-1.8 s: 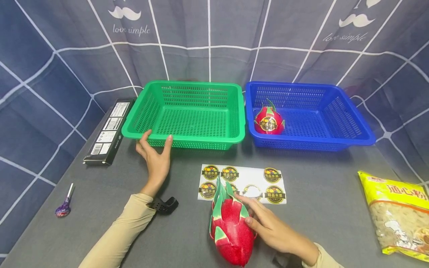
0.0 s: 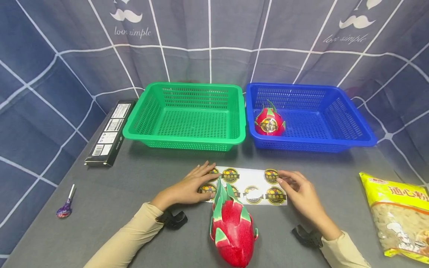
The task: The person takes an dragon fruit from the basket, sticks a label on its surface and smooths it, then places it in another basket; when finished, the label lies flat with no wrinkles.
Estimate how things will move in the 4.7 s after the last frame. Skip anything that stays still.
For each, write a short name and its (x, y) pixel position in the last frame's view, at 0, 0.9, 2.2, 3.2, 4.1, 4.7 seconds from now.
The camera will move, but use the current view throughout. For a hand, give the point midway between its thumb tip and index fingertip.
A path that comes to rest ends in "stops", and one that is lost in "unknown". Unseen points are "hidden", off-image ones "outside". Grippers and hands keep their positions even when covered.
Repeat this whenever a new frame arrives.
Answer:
red dragon fruit with green tips: (233, 229) (233, 229) (233, 229) (234, 229) (239, 228) (233, 195)
round black and gold label: (271, 176) (273, 174) (270, 185) (258, 196) (259, 194) (265, 187)
right hand: (279, 178) (272, 173) (266, 187) (256, 199) (257, 196) (262, 190)

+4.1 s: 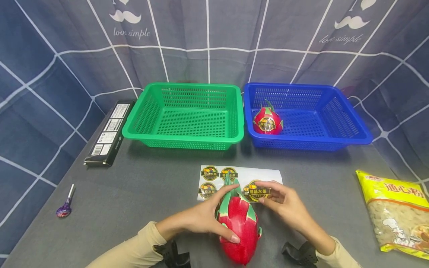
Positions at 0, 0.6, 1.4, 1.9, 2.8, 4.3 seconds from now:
red dragon fruit with green tips: (238, 226) (231, 194) (226, 186) (226, 185) (227, 186) (231, 185)
round black and gold label: (257, 191) (263, 185) (242, 185) (239, 186) (241, 187) (245, 190)
left hand: (238, 211) (223, 181) (219, 174) (219, 175) (220, 176) (222, 181)
right hand: (255, 194) (261, 188) (238, 185) (233, 185) (236, 182) (241, 181)

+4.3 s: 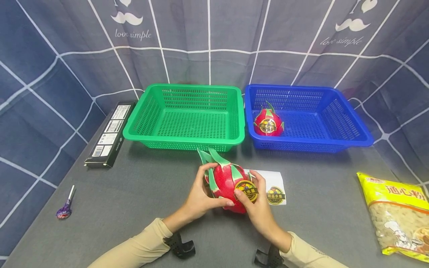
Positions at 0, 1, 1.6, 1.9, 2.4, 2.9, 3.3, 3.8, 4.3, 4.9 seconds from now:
red dragon fruit with green tips: (231, 186) (232, 187) (231, 186) (231, 186) (230, 186) (230, 186) (231, 188) (235, 196) stops
round black and gold label: (246, 191) (246, 193) (245, 192) (244, 191) (243, 191) (242, 190) (241, 191) (246, 202) (247, 203) (248, 206)
left hand: (223, 183) (224, 188) (223, 186) (222, 186) (221, 185) (221, 184) (221, 185) (227, 193) stops

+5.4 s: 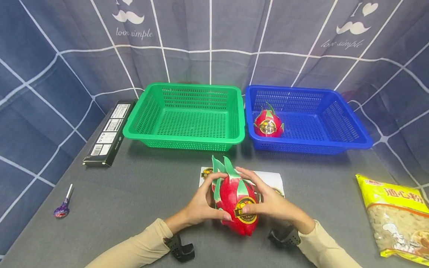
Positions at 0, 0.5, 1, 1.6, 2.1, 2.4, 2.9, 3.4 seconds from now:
red dragon fruit with green tips: (236, 203) (239, 213) (243, 214) (282, 177) (312, 155) (319, 146) (321, 110) (305, 126)
round black and gold label: (246, 211) (248, 226) (252, 229) (292, 195) (319, 169) (327, 157) (327, 113) (303, 125)
left hand: (229, 195) (230, 199) (230, 196) (233, 192) (255, 141) (260, 126) stops
right hand: (238, 190) (238, 207) (242, 210) (286, 171) (320, 147) (332, 136) (333, 99) (308, 112)

